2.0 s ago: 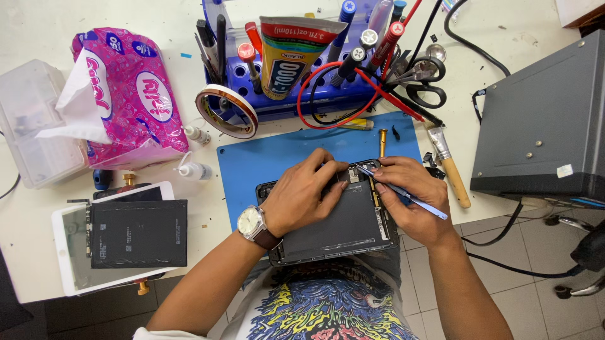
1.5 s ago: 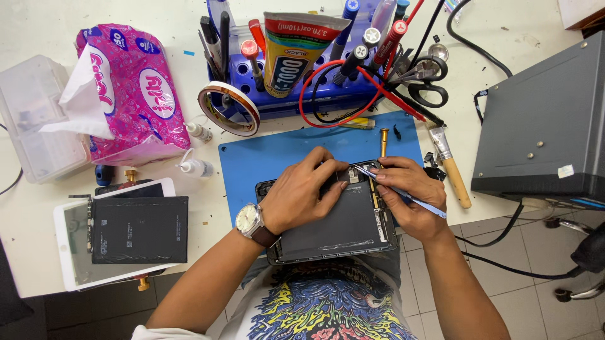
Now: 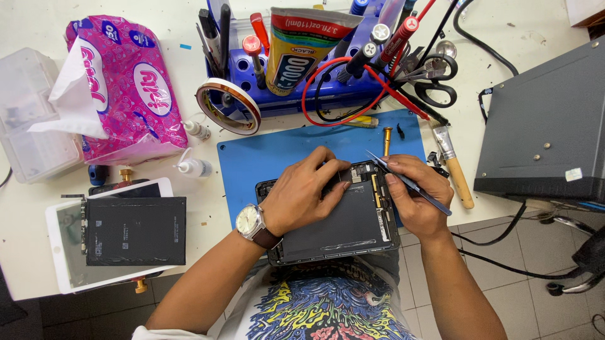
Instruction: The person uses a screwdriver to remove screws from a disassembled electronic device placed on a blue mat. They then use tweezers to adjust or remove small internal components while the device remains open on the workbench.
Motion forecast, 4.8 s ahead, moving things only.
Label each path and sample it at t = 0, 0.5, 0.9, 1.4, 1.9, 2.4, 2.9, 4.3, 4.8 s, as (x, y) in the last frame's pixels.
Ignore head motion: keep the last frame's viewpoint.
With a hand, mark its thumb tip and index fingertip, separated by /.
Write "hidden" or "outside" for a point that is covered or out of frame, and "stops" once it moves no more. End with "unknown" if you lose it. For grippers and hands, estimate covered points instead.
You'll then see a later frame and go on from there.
blue metal tweezers: (410, 184) (419, 191) (412, 194) (443, 189) (433, 189) (441, 171) stops
gold precision screwdriver: (387, 146) (387, 146) (387, 146) (387, 146) (387, 146) (390, 158) (387, 162) (412, 189) (404, 201)
opened black tablet body: (327, 212) (326, 211) (323, 207) (320, 201) (314, 206) (313, 208) (314, 206) (305, 191) (304, 191)
left hand: (343, 184)/(348, 167) (341, 183)/(348, 167) (338, 175)/(343, 162) (333, 169)/(337, 154) (341, 187)/(344, 167) (334, 181)/(343, 166) (350, 199)/(353, 176) (361, 238)/(361, 168) (360, 238)/(361, 174)
right hand: (387, 174)/(388, 167) (398, 179)/(400, 174) (392, 181)/(392, 179) (416, 174)/(418, 169) (420, 182)/(398, 163) (381, 169)/(387, 151) (392, 176)/(392, 153) (392, 196)/(409, 175) (388, 209)/(432, 181)

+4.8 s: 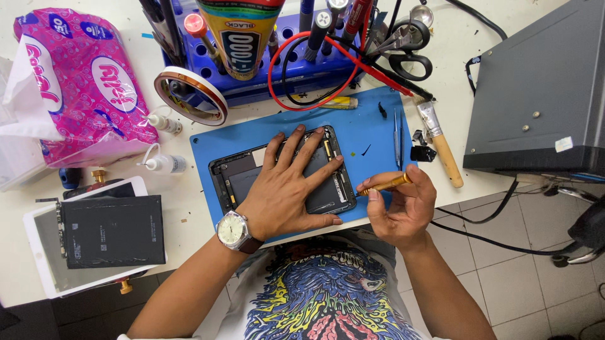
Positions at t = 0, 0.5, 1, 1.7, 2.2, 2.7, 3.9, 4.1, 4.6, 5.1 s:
gold precision screwdriver: (384, 185) (374, 198) (368, 205) (370, 208) (368, 206) (358, 204) stops
right hand: (372, 194)/(414, 162) (361, 202)/(390, 187) (359, 210)/(372, 201) (357, 211)/(377, 208) (354, 220)/(361, 209) (354, 211)/(356, 204) (370, 208)/(365, 191) (369, 206)/(363, 190) stops

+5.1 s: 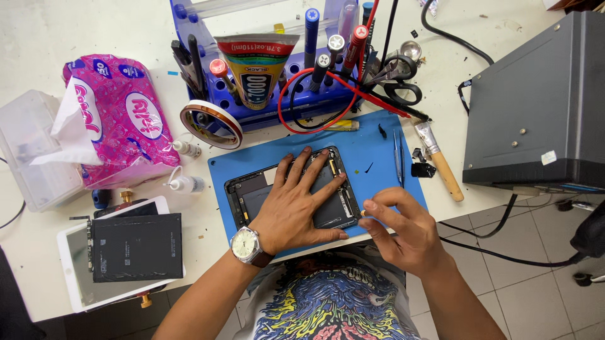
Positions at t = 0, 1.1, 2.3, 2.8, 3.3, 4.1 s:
gold precision screwdriver: (365, 213) (365, 216) (368, 210) (384, 198) (377, 155) (368, 160)
left hand: (350, 241)/(345, 176) (349, 240)/(344, 176) (347, 227)/(342, 173) (346, 221)/(339, 171) (333, 191)/(329, 175) (337, 183)/(337, 182)
right hand: (369, 218)/(364, 201) (370, 221)/(362, 206) (367, 217)/(369, 192) (381, 203)/(397, 173) (385, 144)/(407, 122) (368, 151)/(395, 128)

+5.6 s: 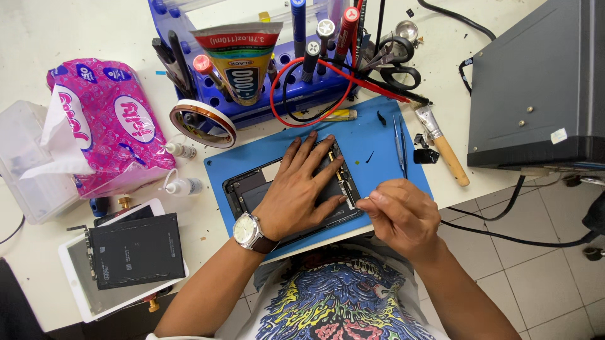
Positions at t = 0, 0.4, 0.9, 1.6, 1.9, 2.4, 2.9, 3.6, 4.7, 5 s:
gold precision screwdriver: hidden (375, 196) (381, 195) (384, 190) (390, 186) hidden hidden hidden (373, 205) (371, 204)
opened black tablet body: (292, 195) (293, 194) (293, 194) (293, 194) (293, 194) (294, 194) (293, 196) (289, 207) (296, 198) (295, 197)
left hand: (345, 198)/(343, 160) (345, 198)/(343, 159) (345, 198)/(343, 160) (345, 198)/(343, 159) (344, 198)/(344, 160) (345, 199)/(344, 161) (345, 201)/(342, 162) (349, 225)/(349, 187) (356, 221)/(354, 184) (356, 220)/(354, 182)
right hand: (363, 199)/(368, 194) (378, 196)/(381, 179) (382, 193)/(391, 177) (386, 183)/(402, 166) (391, 179)/(409, 161) (366, 200)/(372, 193) (364, 207)/(365, 197) (357, 203)/(354, 193) (377, 210)/(372, 194) (376, 204)/(375, 188)

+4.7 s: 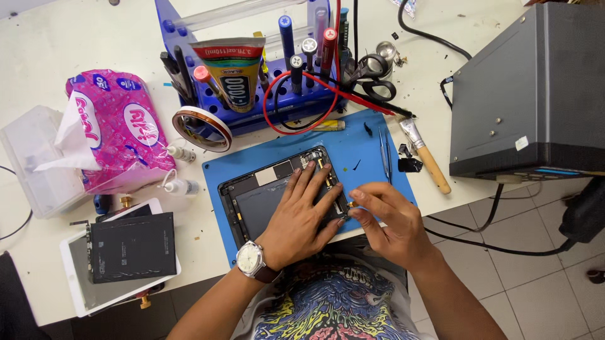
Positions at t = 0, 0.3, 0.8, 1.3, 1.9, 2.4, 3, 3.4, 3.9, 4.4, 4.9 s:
gold precision screwdriver: (354, 204) (352, 203) (352, 201) (353, 199) (351, 202) (353, 203) (356, 199) (357, 199) (358, 197) (368, 186) (370, 182)
left hand: (341, 223)/(340, 187) (342, 221)/(340, 185) (342, 220)/(340, 185) (342, 221)/(340, 185) (342, 220)/(341, 186) (341, 221)/(339, 185) (339, 220)/(339, 186) (339, 221)/(339, 185) (339, 220)/(339, 186) (339, 213)/(337, 195) (333, 205)/(330, 203)
right hand: (358, 210)/(351, 192) (358, 204)/(355, 188) (360, 203)/(354, 185) (355, 203)/(348, 183) (347, 210)/(345, 182) (349, 207)/(347, 184) (354, 202)/(354, 178) (350, 206)/(349, 178) (356, 203)/(356, 175) (372, 187)/(391, 153) (373, 181)/(394, 149)

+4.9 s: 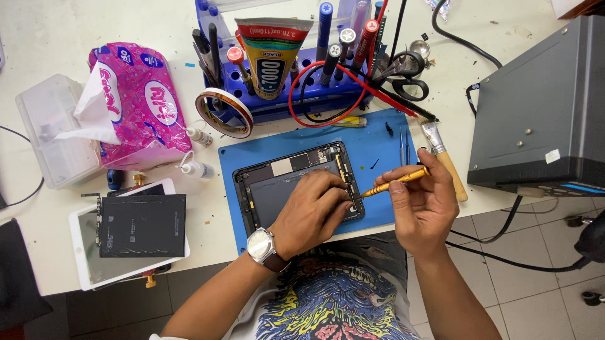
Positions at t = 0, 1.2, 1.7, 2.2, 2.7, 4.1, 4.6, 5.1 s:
gold precision screwdriver: (392, 183) (384, 167) (369, 170) (358, 169) (362, 175) (362, 176) (366, 171) (368, 170)
left hand: (350, 203)/(347, 201) (355, 209)/(349, 175) (354, 212)/(347, 171) (354, 211)/(345, 169) (354, 212)/(345, 169) (346, 174)/(350, 161) (343, 164)/(330, 169) (342, 167)/(330, 176)
right hand: (396, 183)/(422, 152) (386, 162)/(405, 140) (358, 174)/(366, 152) (357, 174)/(355, 154) (357, 181)/(353, 158) (367, 175)/(362, 154) (366, 176)/(367, 148) (370, 173)/(370, 147)

